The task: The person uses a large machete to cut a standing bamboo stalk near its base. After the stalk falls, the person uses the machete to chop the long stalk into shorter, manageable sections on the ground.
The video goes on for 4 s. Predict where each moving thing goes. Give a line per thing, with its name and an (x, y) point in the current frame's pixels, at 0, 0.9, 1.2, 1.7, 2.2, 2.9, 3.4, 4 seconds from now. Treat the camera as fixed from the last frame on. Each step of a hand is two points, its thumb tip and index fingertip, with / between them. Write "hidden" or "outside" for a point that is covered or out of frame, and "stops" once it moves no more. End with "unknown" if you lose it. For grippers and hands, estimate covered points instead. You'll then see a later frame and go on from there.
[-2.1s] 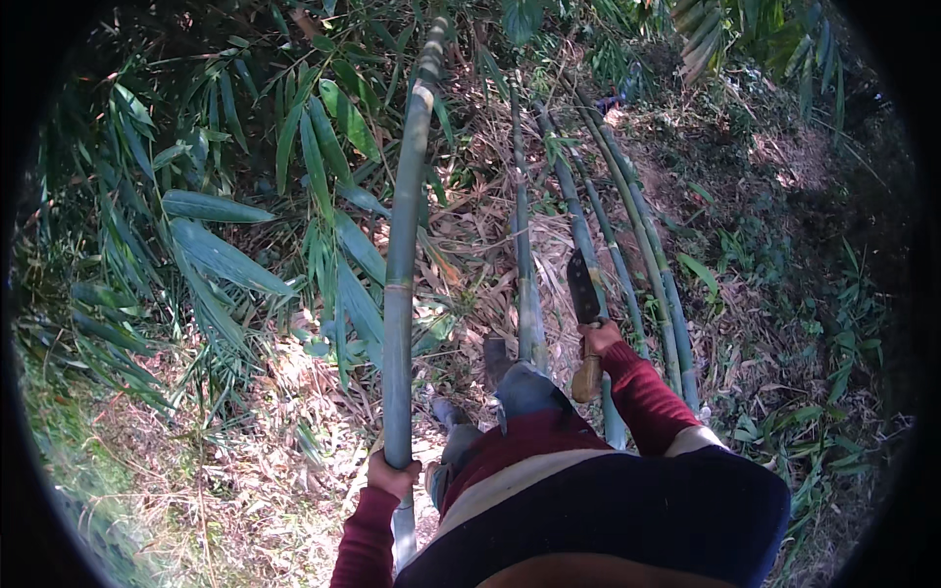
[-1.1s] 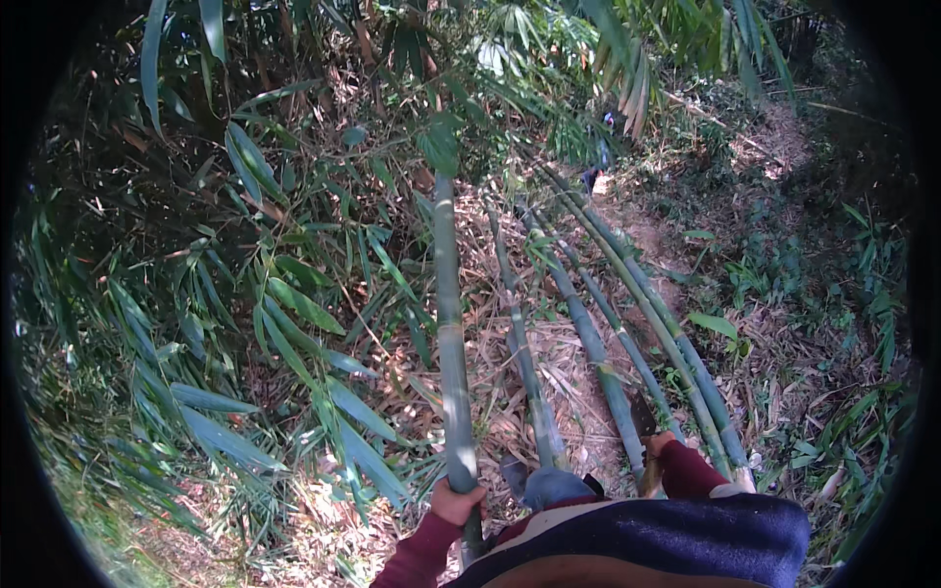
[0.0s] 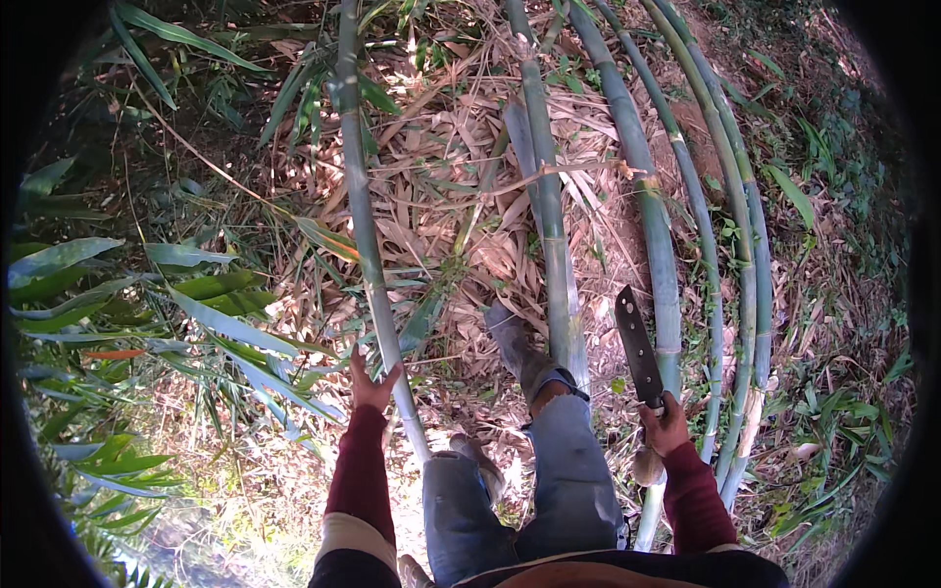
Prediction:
machete with wooden handle: (647, 379) (616, 444) (596, 506) (562, 549) (548, 557) (549, 537) (549, 543) (507, 527)
long green bamboo pole: (397, 375) (449, 478) stops
left hand: (400, 368)/(359, 349) (362, 472)/(366, 466) (284, 419)/(284, 412) (359, 473)/(353, 450) (465, 511)/(468, 494) (449, 440)/(444, 421) (503, 398)/(520, 373) (557, 441)/(574, 418)
right hand: (641, 411)/(653, 403) (601, 471)/(620, 453) (579, 524)/(596, 514) (540, 552)/(549, 549) (531, 568)/(539, 561) (533, 550)/(539, 544) (535, 552)/(535, 546) (486, 530)/(491, 528)

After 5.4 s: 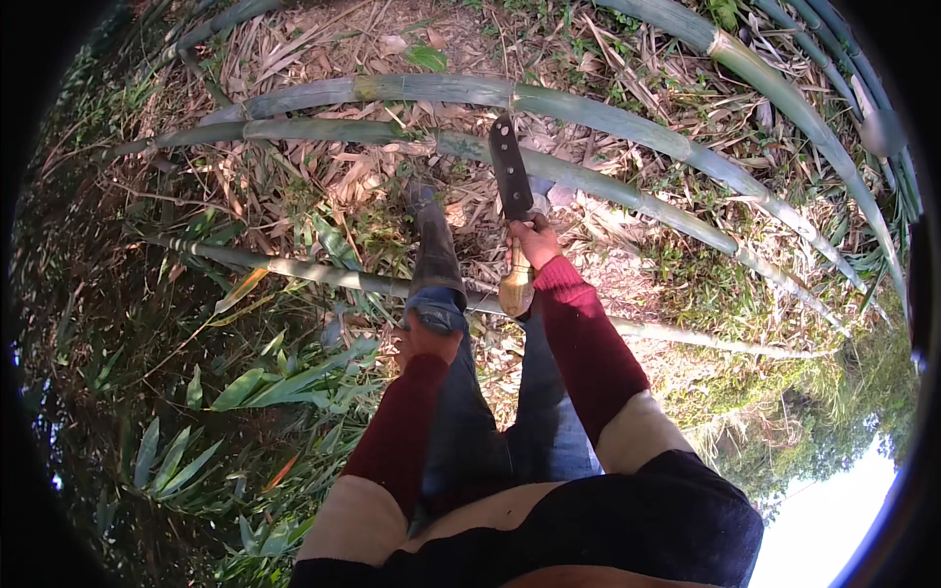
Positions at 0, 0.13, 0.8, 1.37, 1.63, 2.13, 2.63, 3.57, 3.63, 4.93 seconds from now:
machete with wooden handle: (516, 200) (520, 190) (460, 180) (510, 174) (485, 167) (475, 184) (483, 173) (486, 158) (485, 148) (533, 194)
left hand: (457, 334)/(407, 309) (457, 331)/(410, 310) (451, 333)/(410, 314) (451, 333)/(408, 312) (451, 335)/(408, 314) (451, 335)/(411, 314) (453, 337)/(411, 317) (454, 333)/(412, 315) (455, 333)/(412, 315) (306, 312)/(312, 306)
right hand: (512, 222)/(517, 218) (509, 211)/(515, 210) (464, 201)/(473, 194) (482, 186)/(488, 187) (475, 198)/(482, 193) (459, 207)/(466, 202) (475, 204)/(483, 199) (481, 185)/(497, 173) (482, 171)/(497, 148) (522, 228)/(526, 221)

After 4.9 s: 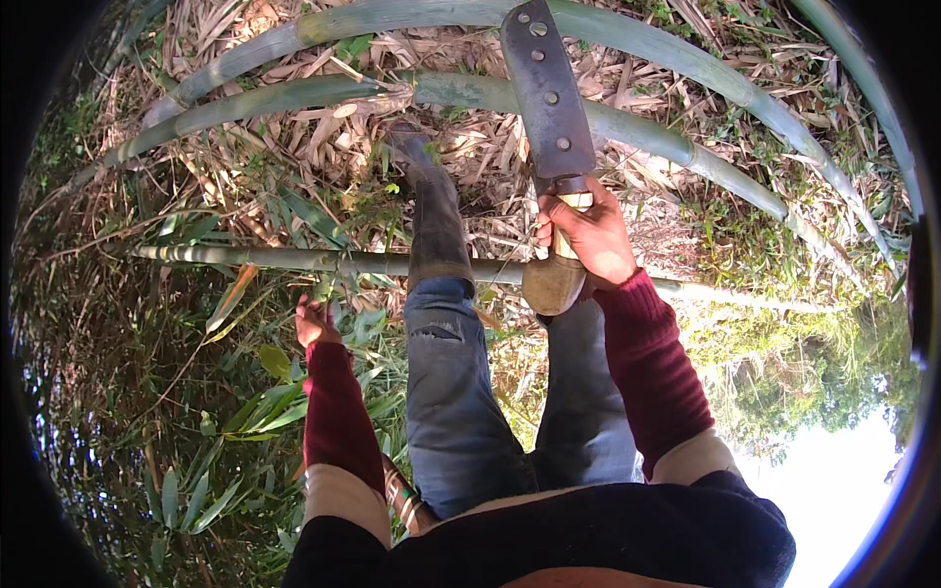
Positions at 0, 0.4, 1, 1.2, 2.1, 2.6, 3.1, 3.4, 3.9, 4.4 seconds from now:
machete with wooden handle: (562, 153) (599, 145) (411, 174) (475, 180) (610, 87) (499, 32) (477, 15) (461, 17) (521, 44) (447, 6)
left hand: (296, 305)/(301, 295) (325, 280)/(336, 273) (545, 320)/(532, 305) (574, 332)/(560, 319) (638, 298)/(621, 288) (610, 220)/(580, 201) (605, 291)/(573, 272) (634, 294)/(608, 271) (677, 265)/(658, 238) (650, 256)/(622, 227)
right hand: (547, 203)/(553, 192) (587, 204)/(594, 188) (466, 197)/(453, 167) (480, 189)/(478, 165) (670, 103)/(653, 64) outside outside outside (529, 6)/(506, 3) outside

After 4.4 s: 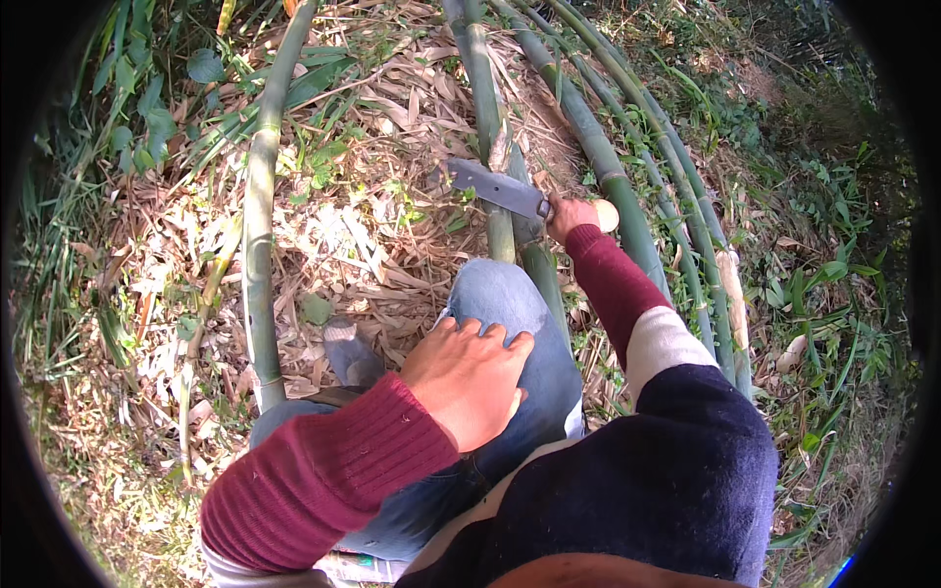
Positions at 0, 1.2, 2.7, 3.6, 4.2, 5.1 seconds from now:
machete with wooden handle: (525, 200) (500, 234) (522, 197) (514, 248) (500, 237) (500, 148)
left hand: (517, 394)/(521, 342) (541, 400)/(545, 346) (530, 407)/(537, 359) (538, 418)/(542, 375) (532, 408)/(536, 365) (574, 248)/(584, 227)
right hand: (554, 223)/(554, 211) (539, 251)/(537, 235) (559, 222)/(554, 208) (554, 230)/(544, 216) (539, 248)/(535, 234) (476, 145)/(469, 147)

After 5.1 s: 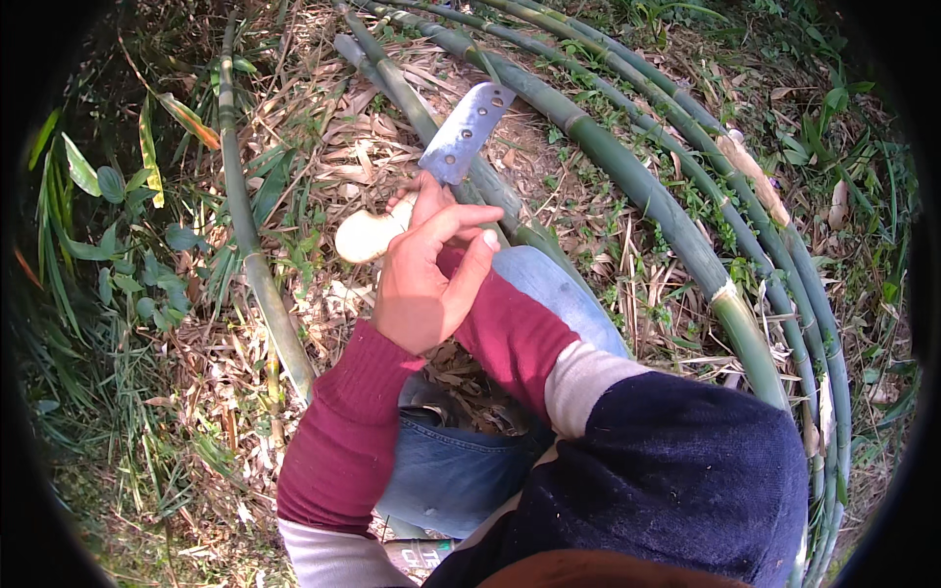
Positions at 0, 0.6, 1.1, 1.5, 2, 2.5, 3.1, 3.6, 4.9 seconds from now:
machete with wooden handle: (441, 165) (470, 228) (438, 229) (445, 228) (436, 233) (403, 86) (507, 186) (496, 209) (482, 202)
left hand: (499, 245)/(503, 219) (474, 270)/(475, 240) (464, 285)/(464, 252) (464, 288)/(467, 255) (464, 288)/(460, 257) (481, 250)/(489, 216) (476, 448)/(442, 393) (458, 445)/(430, 388) (468, 439)/(440, 384)
right hand: (419, 175)/(415, 179) (429, 241)/(413, 243) (428, 244)/(407, 243) (433, 242)/(416, 243) (402, 251)/(393, 258) (413, 134)/(429, 113) (536, 193)/(528, 182) (527, 201)/(512, 194) (510, 196)/(509, 192)

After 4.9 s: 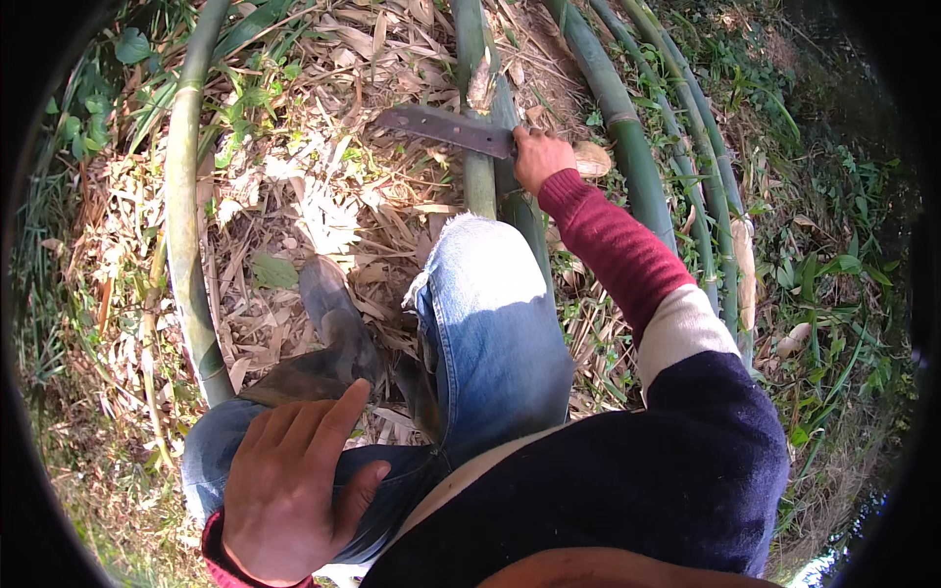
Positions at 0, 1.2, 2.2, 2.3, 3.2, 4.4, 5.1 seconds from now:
machete with wooden handle: (487, 141) (502, 160) (512, 133) (509, 145) (490, 124) (453, 179) (455, 164)
left hand: (380, 472)/(362, 388) (379, 461)/(363, 377) (376, 459)/(355, 384) (381, 455)/(354, 379) (397, 199)/(371, 153) (384, 200)/(392, 170) (304, 193)/(308, 185)
right hand: (523, 152)/(522, 147) (549, 159)/(543, 146) (544, 146)/(540, 139) (540, 167)/(538, 159) (436, 156)/(507, 132) (321, 211)/(333, 179) unknown

